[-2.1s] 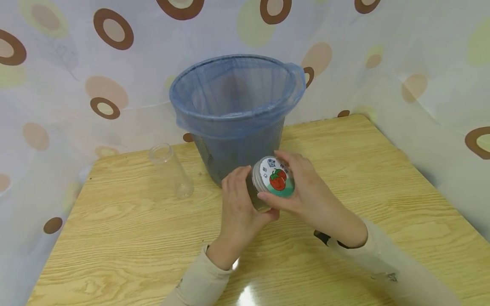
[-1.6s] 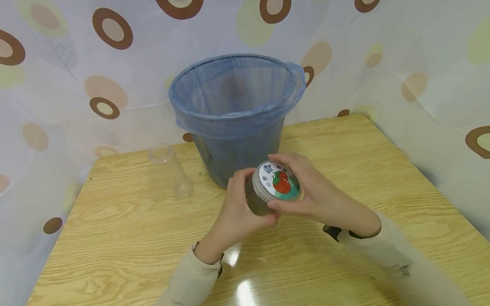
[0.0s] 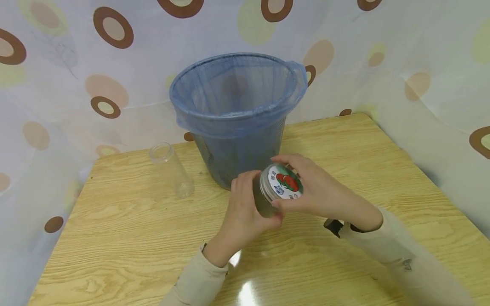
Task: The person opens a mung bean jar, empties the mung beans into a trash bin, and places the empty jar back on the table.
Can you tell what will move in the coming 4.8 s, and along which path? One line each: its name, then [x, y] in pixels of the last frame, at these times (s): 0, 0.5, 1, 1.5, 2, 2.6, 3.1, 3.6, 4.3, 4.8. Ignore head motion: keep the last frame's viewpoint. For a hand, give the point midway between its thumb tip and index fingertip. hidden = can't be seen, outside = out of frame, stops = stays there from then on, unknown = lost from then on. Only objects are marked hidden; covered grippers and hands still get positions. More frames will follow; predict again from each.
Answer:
clear plastic jar: [265, 194] [264, 195] [265, 188] [259, 185] [257, 184] [257, 184] [256, 184] [257, 188] [214, 154] [172, 90]
round jar lid with tomato label: [283, 183] [285, 183] [291, 167] [299, 174] [298, 178] [297, 182] [296, 187] [297, 192] stops
left hand: [276, 193] [276, 195] [269, 191] [263, 186] [261, 185] [261, 185] [259, 186] [260, 191] [220, 158] [182, 99]
right hand: [278, 180] [278, 179] [290, 161] [300, 164] [300, 170] [299, 179] [301, 183] [302, 190] [302, 195] [302, 189]

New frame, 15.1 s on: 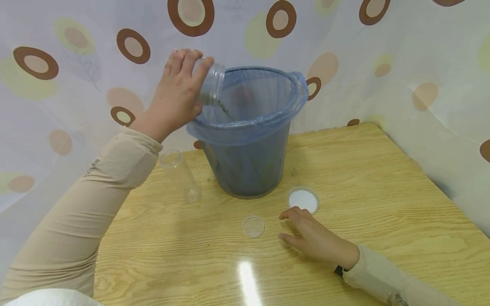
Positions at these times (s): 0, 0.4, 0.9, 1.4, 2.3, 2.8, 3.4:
clear plastic jar: [205, 82] [206, 80] [208, 80] [212, 81] [221, 80] stops
left hand: [212, 85] [212, 84] [213, 84] [216, 83] [224, 83] [226, 90] [224, 85]

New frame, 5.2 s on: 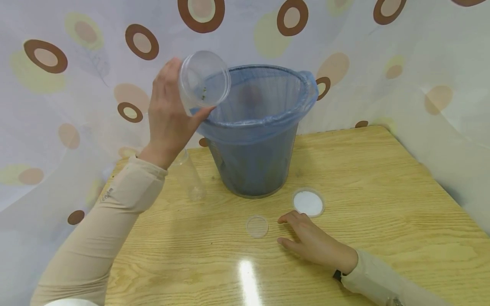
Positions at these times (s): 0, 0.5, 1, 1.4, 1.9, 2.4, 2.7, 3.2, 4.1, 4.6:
clear plastic jar: [201, 82] [198, 92] [205, 80] [212, 74] [226, 75] [222, 68] [210, 70] [203, 78] [193, 130] [218, 163]
left hand: [205, 86] [201, 96] [210, 86] [218, 79] [230, 80] [226, 70] [216, 75] [206, 83] [197, 130] [222, 160]

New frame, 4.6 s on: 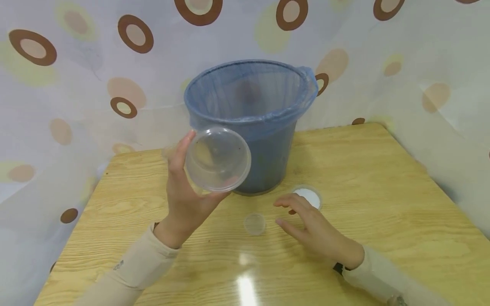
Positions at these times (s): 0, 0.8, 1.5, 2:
clear plastic jar: [217, 162] [276, 193] [288, 215] [290, 219]
left hand: [220, 159] [280, 194] [292, 213] [290, 217]
right hand: [280, 211] [301, 195] [307, 215] [308, 217]

